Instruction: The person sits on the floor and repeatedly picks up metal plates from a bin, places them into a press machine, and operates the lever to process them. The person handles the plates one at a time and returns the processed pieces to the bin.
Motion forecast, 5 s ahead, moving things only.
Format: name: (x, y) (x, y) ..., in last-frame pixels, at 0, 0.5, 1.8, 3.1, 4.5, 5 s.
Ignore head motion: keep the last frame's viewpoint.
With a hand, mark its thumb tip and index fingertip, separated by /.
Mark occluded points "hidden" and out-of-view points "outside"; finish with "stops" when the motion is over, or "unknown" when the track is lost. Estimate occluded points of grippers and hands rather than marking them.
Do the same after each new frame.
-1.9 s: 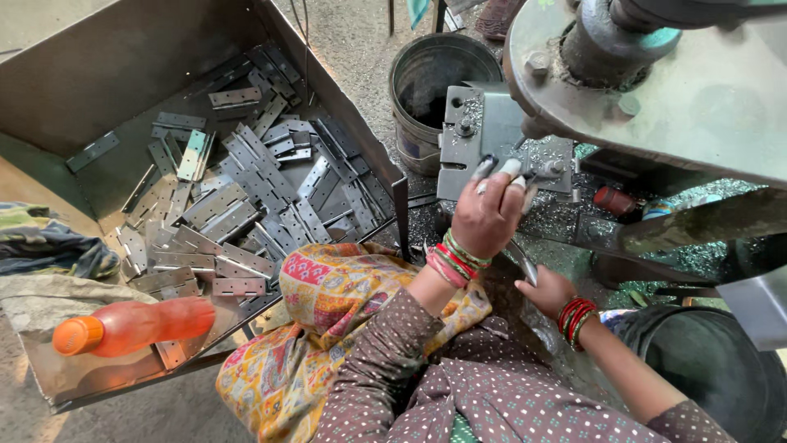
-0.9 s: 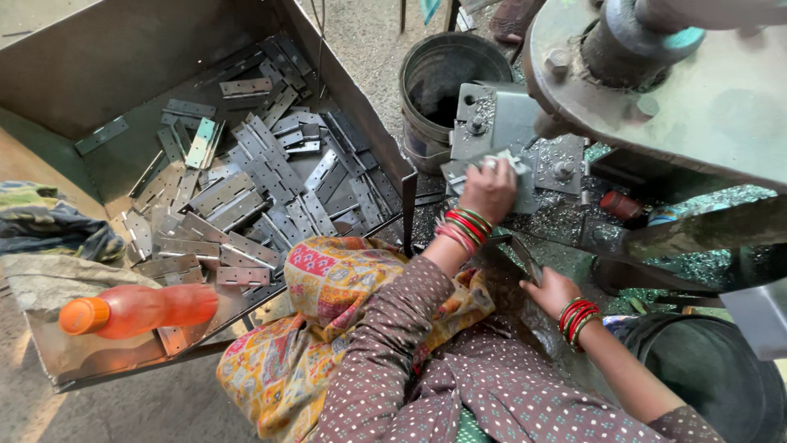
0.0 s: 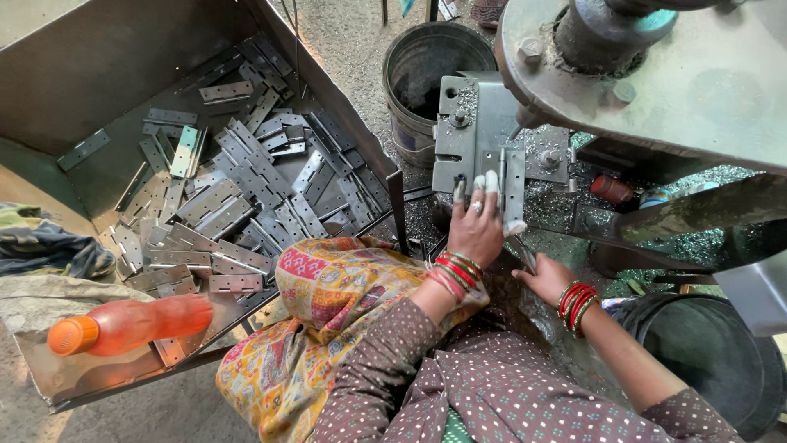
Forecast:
steel hinge plate: (504, 186) (499, 160) (504, 170) (498, 146) (496, 114) (496, 114)
metal press lever: (524, 253) (520, 261) (526, 262) (512, 269) (534, 263) (531, 263)
left hand: (505, 221)/(493, 209) (502, 197)/(490, 177) (494, 203)/(491, 188) (496, 183)/(488, 167) (408, 171)/(398, 153) (318, 207)/(313, 202)
right hand: (514, 272)/(539, 271) (512, 274)/(530, 276) (515, 274)/(535, 271) (508, 283)/(524, 265) (520, 285)/(542, 288) (520, 281)/(535, 281)

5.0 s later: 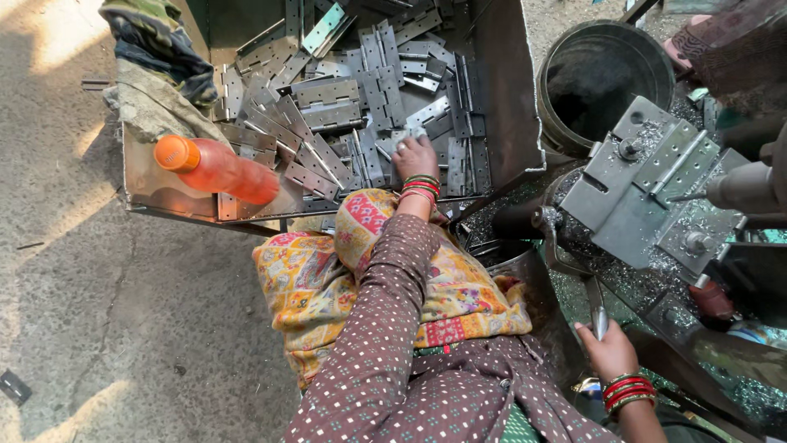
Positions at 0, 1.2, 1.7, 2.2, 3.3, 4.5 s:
steel hinge plate: (678, 164) (678, 164) (678, 164) (701, 150) hidden hidden
steel hinge plate: (403, 144) (470, 137) (657, 229) (658, 218) (681, 189) (692, 163)
metal press lever: (598, 315) (595, 306) (594, 312) (582, 312) (569, 315) (569, 312)
left hand: (422, 147)/(419, 139) (470, 145)/(443, 119) (644, 272)/(635, 222) (641, 252)/(636, 218) (644, 220)/(649, 201) (636, 207)/(633, 201)
right hand: (577, 325)/(589, 332) (578, 317)/(597, 326) (576, 320)/(600, 324) (565, 324)/(588, 325) (560, 322)/(576, 331) (554, 320)/(569, 318)

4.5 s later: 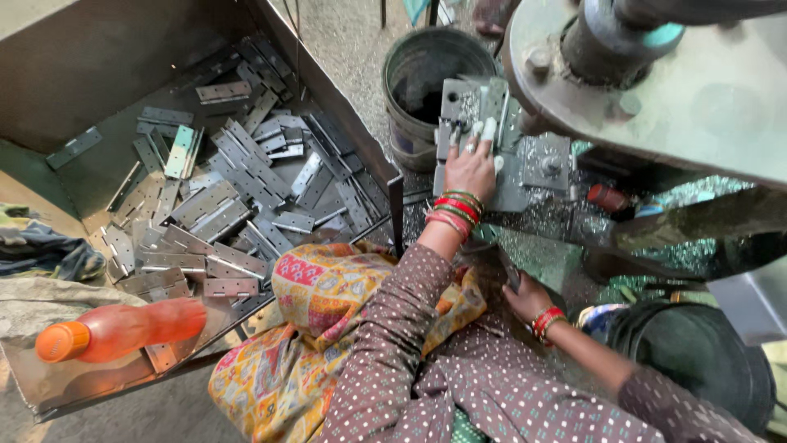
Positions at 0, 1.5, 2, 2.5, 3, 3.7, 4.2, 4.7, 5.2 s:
steel hinge plate: (498, 116) (480, 159) (497, 175) (497, 174) (497, 171) (495, 153) (503, 129) (501, 110) (498, 121)
metal press lever: (510, 272) (520, 260) (519, 265) (518, 261) (520, 258) (511, 276) (510, 275) (515, 271) (527, 264)
left hand: (487, 166)/(486, 162) (483, 196)/(467, 179) (497, 219)/(489, 207) (498, 222)/(489, 207) (493, 215)/(488, 198) (495, 194)/(486, 181) (501, 180)/(491, 166) (493, 165)/(489, 152) (368, 169)/(352, 154)
right hand: (502, 285)/(515, 277) (513, 277)/(534, 272) (509, 280)/(528, 280) (510, 279)/(531, 278) (513, 282)/(534, 270) (504, 287)/(518, 276) (504, 287)/(518, 284) (506, 280)/(524, 278) (512, 282)/(535, 279)

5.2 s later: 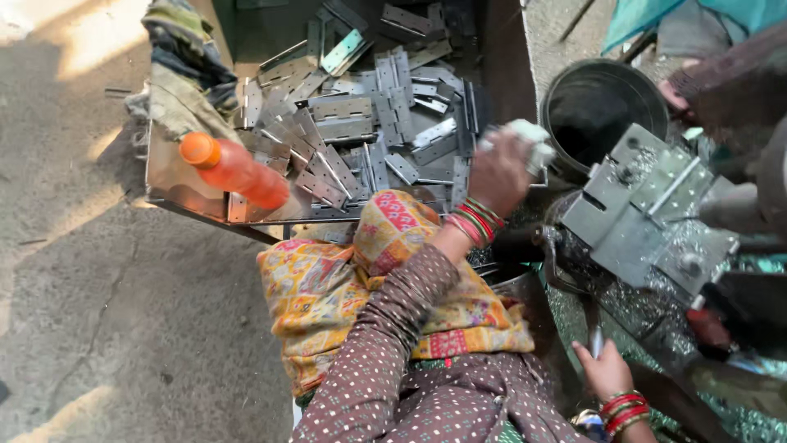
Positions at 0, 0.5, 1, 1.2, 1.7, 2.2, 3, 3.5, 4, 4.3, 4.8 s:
steel hinge plate: (673, 187) (673, 187) (673, 187) (673, 187) (673, 187) (673, 187) (696, 185) (706, 180) (706, 180) (702, 183) hidden
steel hinge plate: (393, 117) (383, 130) (390, 124) (397, 118) (473, 174) (634, 248) (641, 245) (644, 243) (644, 241) (642, 243) (652, 227)
metal press lever: (595, 335) (592, 331) (588, 327) (601, 327) (591, 334) (587, 325) (573, 337) (575, 334) (569, 333) (582, 340) (579, 339)
left hand: (532, 164)/(527, 142) (400, 140)/(388, 126) (400, 133)/(388, 116) (400, 128)/(390, 117) (456, 193)/(454, 166) (610, 264)/(608, 228) (620, 277)/(620, 260) (621, 281)/(617, 266) (620, 277)/(621, 258) (624, 269)/(625, 252) (636, 258)/(634, 238)

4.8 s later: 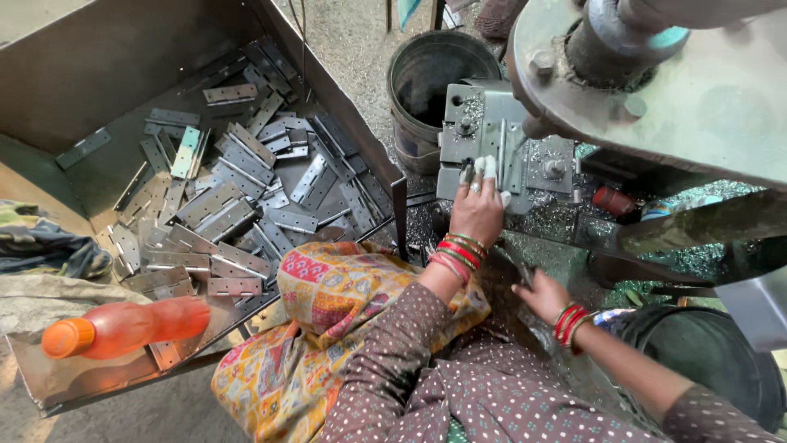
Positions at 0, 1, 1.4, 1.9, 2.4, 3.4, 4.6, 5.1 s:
steel hinge plate: (502, 154) (504, 125) (506, 200) (466, 174) (490, 178) (500, 167) (505, 149) (506, 136)
left hand: (500, 189)/(490, 173) (491, 165)/(488, 157) (500, 233)/(500, 213) (509, 194)/(503, 183) (494, 210)/(476, 188) (495, 213)/(492, 197) (495, 201)/(492, 186) (497, 190)/(494, 180)

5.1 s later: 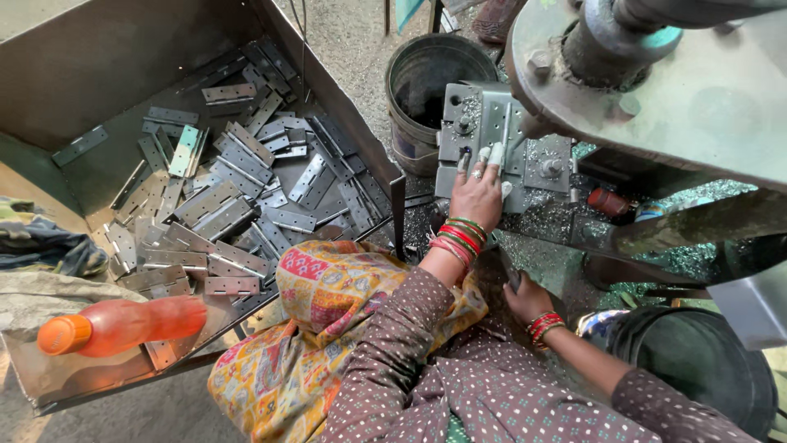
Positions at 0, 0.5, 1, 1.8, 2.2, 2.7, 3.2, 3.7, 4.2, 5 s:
steel hinge plate: (504, 138) (506, 136) (503, 113) (510, 115) (510, 115) (510, 115) (510, 115) (510, 115) (510, 115) (510, 100)
steel hinge plate: hidden hidden hidden hidden hidden (249, 196) (252, 201) (301, 170) (508, 179) (507, 165)
metal press lever: (512, 277) (512, 278) (515, 275) (531, 265) (537, 268) (534, 265) (532, 261) (536, 255) (529, 257) (518, 274)
left hand: (495, 190)/(493, 181) (503, 190)/(494, 181) (497, 168)/(495, 156) (273, 191)/(262, 184) (242, 189)/(223, 167) (245, 192)/(246, 188) (246, 202)/(248, 201) (300, 165)/(295, 149) (497, 224)/(516, 212) (504, 204)/(497, 181)
right hand: (504, 285)/(519, 277) (503, 284)/(516, 277) (505, 281)/(520, 274) (514, 278)/(536, 276) (521, 282)/(538, 278) (522, 279)/(541, 277) (519, 275)/(541, 279) (527, 270)/(549, 270) (521, 270)/(539, 269) (513, 279)/(529, 267)

